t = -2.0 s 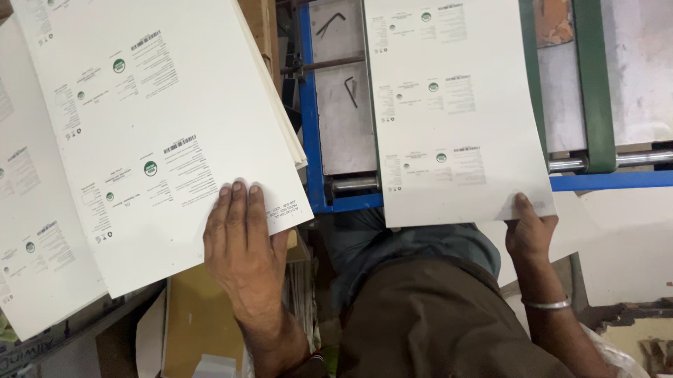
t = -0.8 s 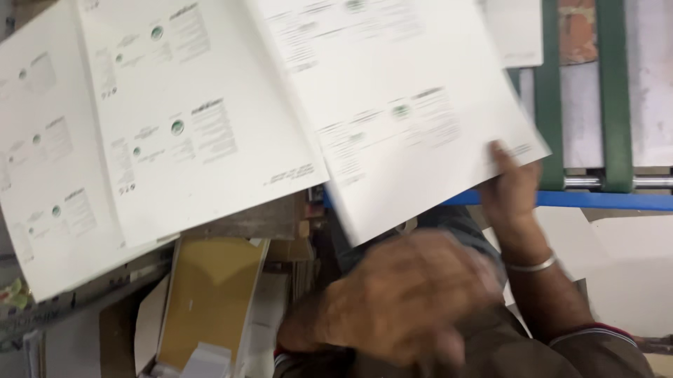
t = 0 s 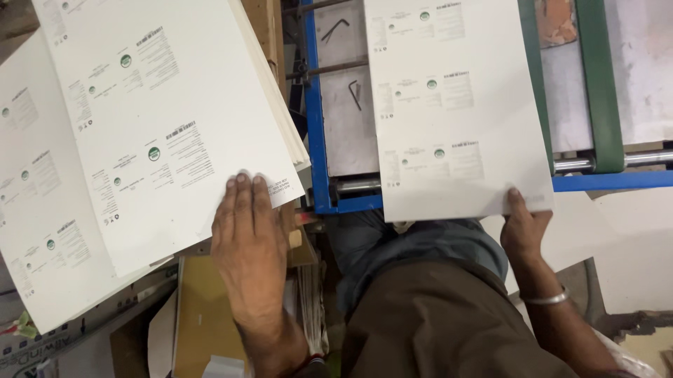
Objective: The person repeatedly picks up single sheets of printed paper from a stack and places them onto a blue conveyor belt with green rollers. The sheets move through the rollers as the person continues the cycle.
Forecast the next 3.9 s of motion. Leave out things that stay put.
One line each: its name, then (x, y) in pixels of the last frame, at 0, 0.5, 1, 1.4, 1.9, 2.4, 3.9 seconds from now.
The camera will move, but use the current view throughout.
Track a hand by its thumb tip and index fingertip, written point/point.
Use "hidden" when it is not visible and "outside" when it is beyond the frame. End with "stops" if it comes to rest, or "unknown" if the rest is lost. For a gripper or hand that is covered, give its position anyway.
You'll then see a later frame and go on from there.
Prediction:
white printed paper sheet: (454, 86) (466, 25) (466, 25) hidden hidden hidden hidden
white printed paper sheet: (163, 84) (175, 78) (291, 81) (464, 57) (461, 75) (456, 31) hidden
white printed paper sheet: hidden hidden (125, 103) (165, 80) (175, 87) (157, 80) (459, 61)
left hand: (283, 205)/(261, 181) (263, 214)/(256, 194) (402, 233)/(383, 197) (283, 204)/(264, 178) (272, 206)/(271, 192) (249, 215)/(242, 186) (275, 208)/(271, 186)
right hand: (514, 191)/(523, 183) (484, 145)/(473, 140) (438, 172)/(421, 162) (547, 155)/(550, 142) (533, 177)/(534, 167) (462, 165)/(448, 156) (519, 148)/(521, 142)

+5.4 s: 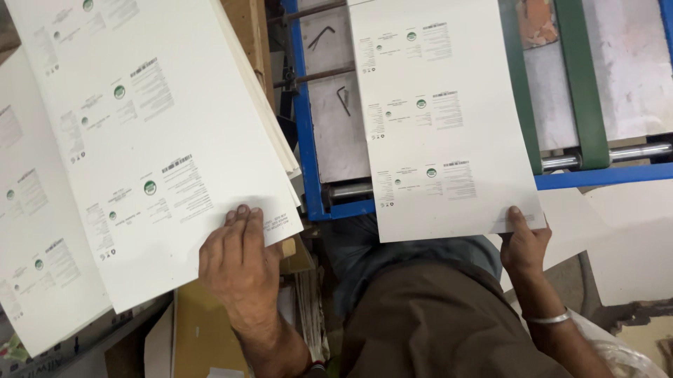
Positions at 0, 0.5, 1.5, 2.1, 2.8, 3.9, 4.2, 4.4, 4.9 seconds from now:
white printed paper sheet: (442, 107) (433, 48) hidden hidden hidden hidden hidden hidden hidden
white printed paper sheet: (153, 110) (145, 114) (444, 67) (440, 77) (418, 35) hidden hidden hidden hidden
white printed paper sheet: hidden hidden (142, 109) (152, 116) (233, 131) (436, 83) (444, 70) (431, 65) (431, 65)
white printed paper sheet: hidden hidden hidden hidden (91, 136) (145, 113) (160, 122) (161, 132) (269, 172)
left hand: (255, 222)/(256, 212) (240, 240)/(227, 216) (274, 218)/(260, 194) (262, 226)/(260, 204) (392, 236)/(374, 196) (266, 226)/(252, 205) (275, 236)/(268, 210) (243, 247)/(229, 217) (385, 252)/(366, 222)
right hand: (514, 207)/(517, 198) (485, 149)/(475, 148) (519, 159)/(526, 142) (505, 171)/(510, 162) (401, 215)/(379, 195) (512, 180)/(515, 170) (497, 153)/(493, 147) (455, 175)/(446, 171) (410, 191)/(404, 180)

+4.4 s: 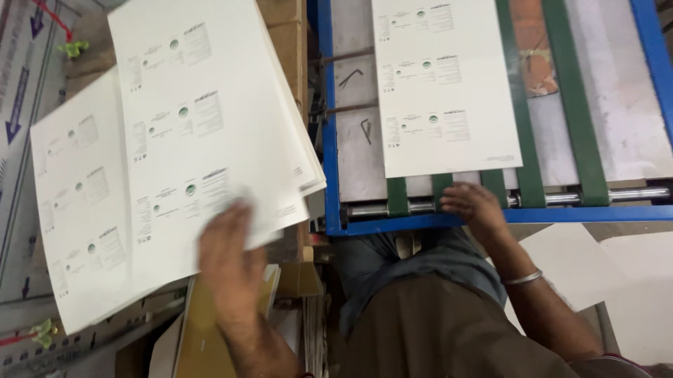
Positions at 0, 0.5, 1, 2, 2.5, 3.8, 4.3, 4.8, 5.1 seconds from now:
white printed paper sheet: (202, 121) (298, 148) (451, 126) (541, 50) (541, 50) hidden hidden hidden hidden
white printed paper sheet: hidden (153, 162) (153, 162) (181, 159) (170, 143) (440, 38) (413, 28) hidden hidden
white printed paper sheet: hidden hidden hidden hidden (236, 164) (177, 102) (283, 91) (463, 64) (451, 106)
white printed paper sheet: hidden hidden hidden hidden hidden hidden (133, 122) (175, 89) (186, 83)
left hand: (258, 238)/(248, 208) (392, 250)/(375, 220) (299, 272)/(273, 257) (239, 256)/(223, 224) (218, 231)/(205, 205) (279, 208)/(262, 183) (393, 207)/(369, 166) (285, 176)/(257, 146) (265, 173)/(262, 164)
right hand: (464, 186)/(454, 183) (419, 197)/(413, 187) (510, 209)/(506, 204) (449, 169)/(437, 166) (387, 195)/(372, 186) (478, 128)/(473, 126) (405, 172)/(390, 158) (539, 153)/(550, 143) (525, 190)/(526, 181)

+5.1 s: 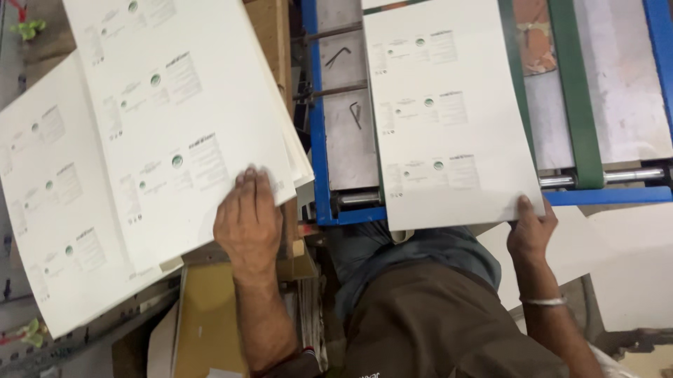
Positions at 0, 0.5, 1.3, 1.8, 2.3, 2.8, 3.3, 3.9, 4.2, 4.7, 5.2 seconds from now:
white printed paper sheet: (450, 110) (446, 52) (476, 15) hidden hidden hidden hidden hidden hidden hidden hidden
white printed paper sheet: (181, 94) (194, 104) (407, 71) (449, 105) (441, 45) (441, 45) hidden hidden hidden hidden hidden
white printed paper sheet: hidden hidden (186, 96) (188, 100) (181, 103) (311, 87) (465, 89) (442, 76) (442, 31) (442, 31) hidden
white printed paper sheet: hidden hidden hidden hidden hidden (145, 101) (186, 92) (189, 95) (191, 94) (293, 85) (455, 64)
white printed paper sheet: hidden hidden hidden hidden hidden hidden hidden hidden hidden (146, 109) (178, 98)
left hand: (263, 183)/(260, 175) (275, 218)/(271, 191) (296, 201)/(264, 169) (276, 194)/(265, 183) (255, 209)/(250, 183) (395, 221)/(372, 180) (277, 186)/(268, 171) (287, 201)/(269, 178) (270, 213)/(261, 188) (391, 223)/(378, 191) (276, 197)/(263, 179)
right hand: (523, 196)/(524, 186) (485, 154)/(477, 151) (493, 148)/(497, 143) (509, 200)/(516, 191) (473, 161)/(464, 160) (422, 178)/(414, 159) (518, 183)/(526, 170) (498, 164)/(504, 156) (474, 166)/(464, 163) (405, 192)/(392, 176) (524, 156)/(534, 147)

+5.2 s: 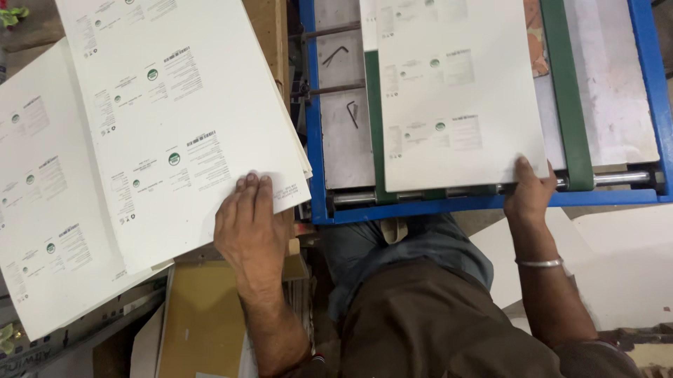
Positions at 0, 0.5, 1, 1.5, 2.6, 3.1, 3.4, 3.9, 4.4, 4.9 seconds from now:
white printed paper sheet: (461, 68) (455, 95) (472, 37) (472, 37) hidden hidden hidden hidden hidden hidden
white printed paper sheet: (179, 94) (190, 96) (187, 97) (348, 87) (446, 63) (427, 29) (427, 29) hidden hidden hidden
white printed paper sheet: hidden hidden hidden (170, 86) (195, 94) (265, 94) (375, 67) (453, 119) (447, 71) (473, 22)
white printed paper sheet: hidden hidden hidden hidden hidden (123, 112) (123, 112) (189, 91) (191, 101) (226, 106)
left hand: (276, 198)/(263, 179) (278, 205)/(267, 184) (267, 213)/(267, 186) (343, 207)/(309, 171) (280, 207)/(273, 183) (357, 207)/(354, 177) (329, 207)/(306, 177) (288, 198)/(266, 174) (285, 202)/(269, 182) (317, 208)/(315, 179)
right hand: (521, 161)/(530, 153) (508, 183)/(513, 174) (440, 176)/(427, 170) (476, 160)/(471, 151) (488, 161)/(480, 158) (416, 197)/(396, 176) (473, 152)/(471, 142) (512, 213)/(517, 202) (492, 157)/(498, 153) (426, 195)/(407, 180)

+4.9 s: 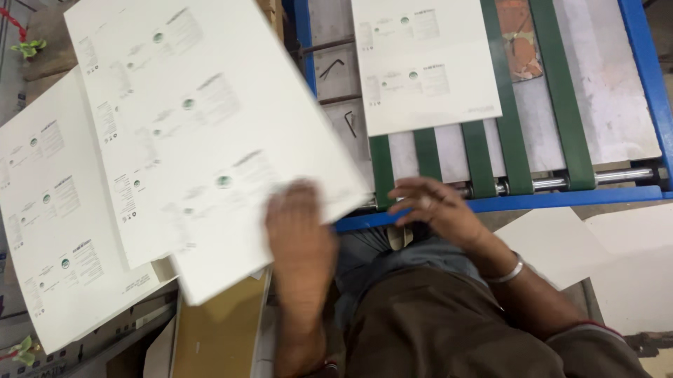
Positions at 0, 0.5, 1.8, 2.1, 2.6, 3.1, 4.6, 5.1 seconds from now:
white printed paper sheet: (221, 121) (380, 87) (435, 36) (435, 36) hidden hidden hidden hidden
white printed paper sheet: (121, 173) (121, 173) (219, 112) (322, 85) (452, 105) (442, 87) (419, 15) hidden
white printed paper sheet: hidden hidden (120, 168) (120, 168) (186, 103) (188, 108) (444, 125) (433, 72)
left hand: (315, 214)/(312, 185) (293, 197)/(261, 168) (314, 210)/(313, 182) (375, 217)/(349, 180) (275, 193)/(264, 179) (275, 203)/(267, 181) (281, 191)/(265, 174) (276, 204)/(266, 178)
right hand: (423, 198)/(404, 183) (492, 156)/(489, 148) (426, 192)/(406, 178) (435, 167)/(432, 152) (513, 196)/(519, 184) (498, 169)/(502, 162) (505, 218)/(508, 209) (485, 155)/(483, 152)

